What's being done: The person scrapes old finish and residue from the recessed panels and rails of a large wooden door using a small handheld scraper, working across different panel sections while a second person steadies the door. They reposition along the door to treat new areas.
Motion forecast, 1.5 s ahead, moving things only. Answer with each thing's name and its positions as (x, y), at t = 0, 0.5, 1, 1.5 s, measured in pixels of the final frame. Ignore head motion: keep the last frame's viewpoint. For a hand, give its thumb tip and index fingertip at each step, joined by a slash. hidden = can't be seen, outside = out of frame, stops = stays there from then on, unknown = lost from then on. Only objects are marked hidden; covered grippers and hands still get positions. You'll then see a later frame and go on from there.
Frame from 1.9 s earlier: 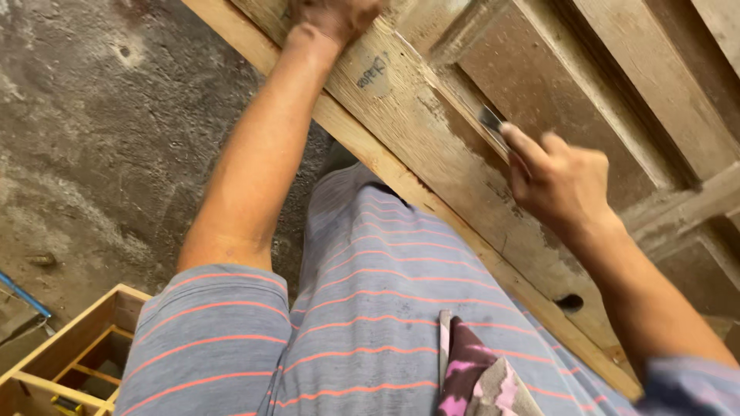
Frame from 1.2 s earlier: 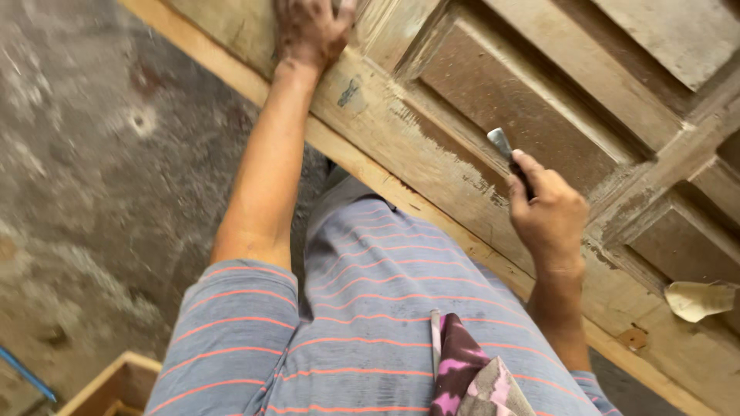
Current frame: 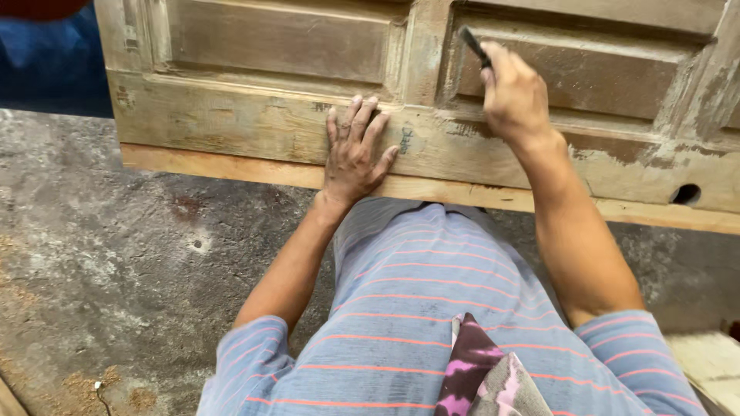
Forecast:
small metal scraper with a dark handle: (481, 54) (481, 21) (462, 116) (510, 66)
right hand: (488, 71)/(487, 44) (487, 32)/(485, 11) (477, 126)/(467, 105) (519, 84)/(518, 64)

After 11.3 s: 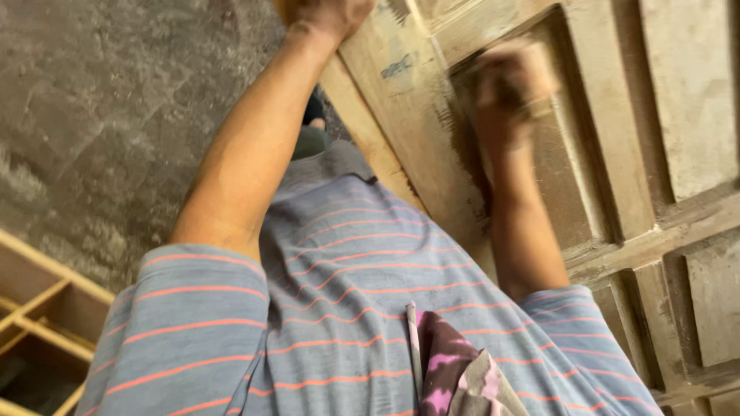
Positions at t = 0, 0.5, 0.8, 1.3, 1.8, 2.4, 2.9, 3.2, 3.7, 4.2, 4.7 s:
small metal scraper with a dark handle: (512, 92) (470, 106) (477, 87) (496, 215) (408, 229) (482, 205) (557, 237) (560, 243) (552, 239) (553, 225) (559, 202)
right hand: (485, 59)/(481, 67) (463, 61)/(462, 83) (478, 50)/(479, 58) (497, 175)/(507, 177) (415, 217)/(430, 209) (469, 205)/(492, 193) (555, 238)/(578, 235) (559, 244)/(579, 244) (557, 235)/(584, 235) (563, 221)/(581, 213) (565, 196)/(598, 179)

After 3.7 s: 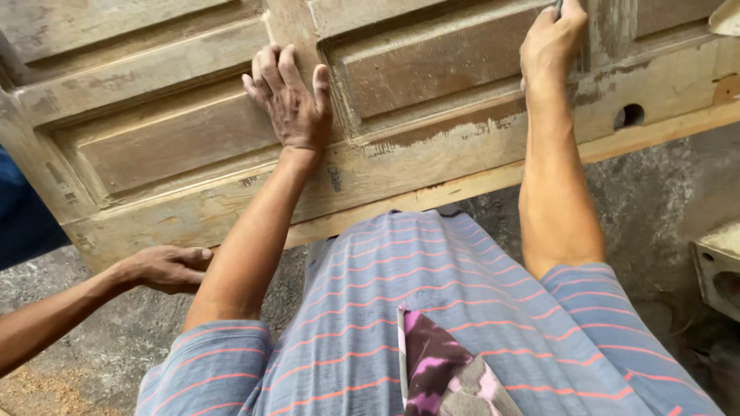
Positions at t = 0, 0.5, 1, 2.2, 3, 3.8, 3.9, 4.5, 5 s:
small metal scraper with a dark handle: (557, 12) (535, 18) (506, 16) (498, 6) outside (481, 4) outside (519, 14) outside
left hand: (322, 66)/(290, 47) (325, 54)/(292, 37) (329, 53)/(293, 31) (327, 51)/(288, 29) (325, 59)/(292, 39) stops
right hand: (554, 7)/outside (532, 7)/outside (500, 8)/outside (503, 7)/outside (575, 5)/(564, 4) outside outside (547, 5)/outside outside

